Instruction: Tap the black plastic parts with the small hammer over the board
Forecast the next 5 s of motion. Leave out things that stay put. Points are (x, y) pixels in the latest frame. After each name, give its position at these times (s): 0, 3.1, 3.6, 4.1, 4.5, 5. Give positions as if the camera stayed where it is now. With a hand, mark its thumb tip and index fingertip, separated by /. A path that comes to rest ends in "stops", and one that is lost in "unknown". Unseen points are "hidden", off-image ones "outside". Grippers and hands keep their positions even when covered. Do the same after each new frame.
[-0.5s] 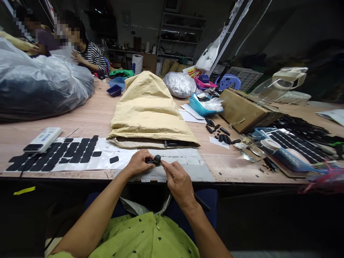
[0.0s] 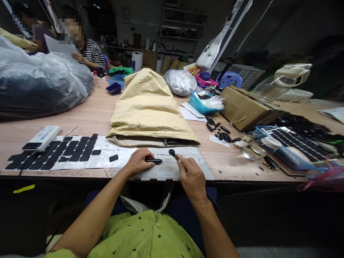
small hammer: (175, 156) (186, 154) (186, 154) (185, 154) (181, 155) (157, 163)
black plastic part: hidden hidden (137, 140) (152, 163) stops
right hand: (180, 161)/(176, 154) (189, 158)/(188, 154) (189, 158)/(189, 154) (189, 158)/(190, 153) (184, 162)/(183, 157) (165, 172)/(158, 162)

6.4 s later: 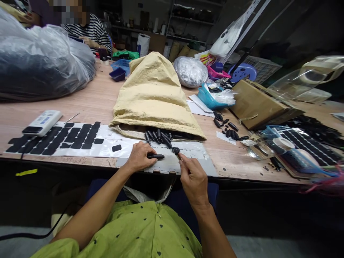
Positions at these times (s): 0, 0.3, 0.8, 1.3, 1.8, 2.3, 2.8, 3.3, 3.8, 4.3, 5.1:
small hammer: (178, 154) (193, 153) (192, 152) (191, 153) (191, 152) (182, 153) (162, 156) (180, 153) (200, 151) (201, 151) (198, 149)
black plastic part: (156, 156) (156, 158) (156, 169) hidden hidden hidden hidden hidden hidden hidden hidden
black plastic part: hidden hidden hidden (145, 137) (146, 141) (157, 154) (153, 154) (157, 154) (157, 175) hidden hidden
black plastic part: hidden hidden hidden hidden hidden hidden hidden hidden hidden (149, 136) (153, 151)
left hand: (156, 159)/(156, 156) (157, 161)/(155, 157) (156, 174)/(156, 169) (153, 140)/(148, 137) (147, 145)/(145, 144) (157, 158)/(157, 154) (156, 157)/(157, 156) (156, 158)/(157, 155) (156, 179)/(158, 174) (149, 132)/(147, 137) (154, 156)/(154, 151)
right hand: (182, 162)/(178, 153) (197, 159)/(195, 154) (195, 158)/(194, 153) (194, 158)/(194, 153) (194, 158)/(194, 153) (186, 160)/(183, 153) (170, 162)/(164, 154) (186, 160)/(182, 153) (203, 156)/(203, 152) (203, 156)/(203, 152) (199, 156)/(197, 151)

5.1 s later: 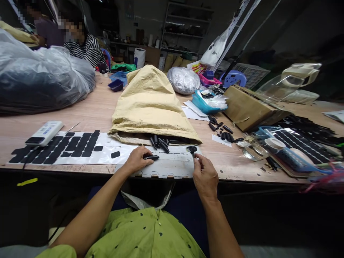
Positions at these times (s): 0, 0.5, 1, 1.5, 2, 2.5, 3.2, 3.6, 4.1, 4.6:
small hammer: (193, 153) (157, 155) (162, 156) (202, 148) (203, 148) (202, 148) (205, 147) (161, 157) (160, 157) (192, 149)
black plastic part: hidden hidden hidden hidden hidden (156, 139) (151, 159) (149, 158) (150, 158) (151, 159)
left hand: (152, 161)/(152, 157) (150, 161)/(150, 158) (150, 161)/(151, 157) (152, 160)/(152, 158) (151, 191)/(154, 185) (159, 139)/(152, 140) (149, 161)/(149, 158) stops
right hand: (195, 160)/(193, 154) (162, 162)/(158, 156) (169, 162)/(165, 156) (207, 153)/(205, 150) (206, 153)/(205, 149) (206, 153)/(205, 149) (207, 152)/(206, 147) (167, 164)/(161, 157) (165, 166)/(160, 158) (196, 156)/(195, 151)

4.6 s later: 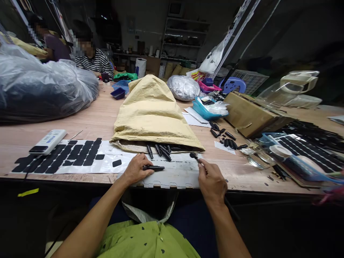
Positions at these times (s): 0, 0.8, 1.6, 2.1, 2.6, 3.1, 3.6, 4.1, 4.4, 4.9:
small hammer: (196, 158) (204, 159) (201, 156) (154, 168) (167, 163) (205, 159) (204, 159) (204, 160) (200, 159) (155, 165)
black plastic part: (150, 152) (150, 151) (150, 164) (147, 165) (151, 165) (155, 195) hidden hidden hidden hidden
black plastic part: hidden hidden hidden hidden hidden hidden (157, 148) (152, 161) (150, 165) (147, 164)
left hand: (153, 171)/(153, 166) (155, 160)/(150, 163) (150, 168)/(150, 164) (151, 167)/(151, 165) (151, 167)/(151, 165) (153, 201)/(156, 195) (158, 147)/(156, 149) (150, 163)/(150, 160) (150, 168)/(150, 164) (150, 168)/(149, 166)
right hand: (200, 165)/(199, 159) (208, 165)/(208, 160) (203, 163)/(200, 157) (162, 174)/(157, 167) (174, 170)/(169, 164) (208, 164)/(207, 161) (208, 164)/(207, 161) (208, 164)/(207, 161) (205, 165)/(203, 161) (161, 172)/(155, 165)

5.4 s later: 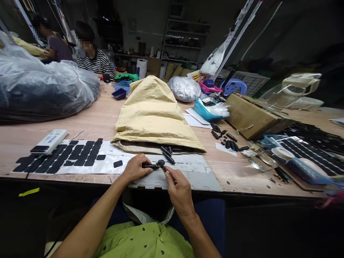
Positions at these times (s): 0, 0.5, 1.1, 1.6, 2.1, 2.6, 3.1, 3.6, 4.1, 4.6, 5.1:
small hammer: (163, 166) (200, 161) (199, 160) (199, 159) (191, 158) (153, 164) (164, 161) (175, 163) stops
black plastic part: (150, 166) (153, 177) hidden hidden hidden hidden hidden hidden hidden hidden hidden
black plastic part: (169, 158) (169, 158) (170, 158) (165, 165) (149, 162) (146, 163) (150, 162) (151, 170) hidden hidden hidden
black plastic part: hidden hidden hidden hidden hidden hidden hidden hidden hidden (165, 147) (151, 162)
left hand: (151, 169)/(151, 166) (154, 183)/(156, 178) (167, 166)/(172, 161) (164, 168)/(166, 165) (151, 165)/(150, 162) (151, 166)/(151, 163) (150, 166)/(151, 162) (154, 176)/(155, 171) (164, 174)/(165, 170) (167, 150)/(163, 150) (153, 165)/(152, 162)
right hand: (170, 172)/(165, 165) (204, 165)/(203, 161) (203, 165)/(203, 161) (203, 165)/(202, 161) (193, 165)/(191, 159) (160, 169)/(156, 163) (170, 168)/(166, 162) (181, 167)/(179, 163) stops

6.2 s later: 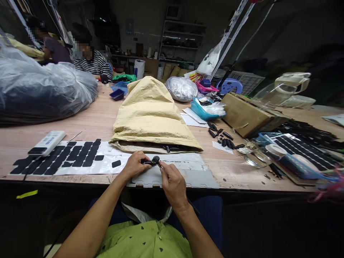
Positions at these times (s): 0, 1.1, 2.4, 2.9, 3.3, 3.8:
small hammer: (158, 162) (184, 159) (184, 158) (184, 157) (158, 164) (162, 164)
black plastic part: (149, 162) (154, 189) hidden hidden hidden hidden
black plastic part: hidden hidden (143, 145) (154, 164) (150, 163) (152, 164)
left hand: (150, 165)/(151, 162) (155, 199)/(159, 191) (145, 148)/(146, 146) (154, 167)/(153, 163) stops
right hand: (165, 168)/(160, 161) (189, 163)/(187, 158) (189, 163)/(187, 159) (189, 162)/(186, 158) (163, 170)/(158, 162) (169, 170)/(164, 163)

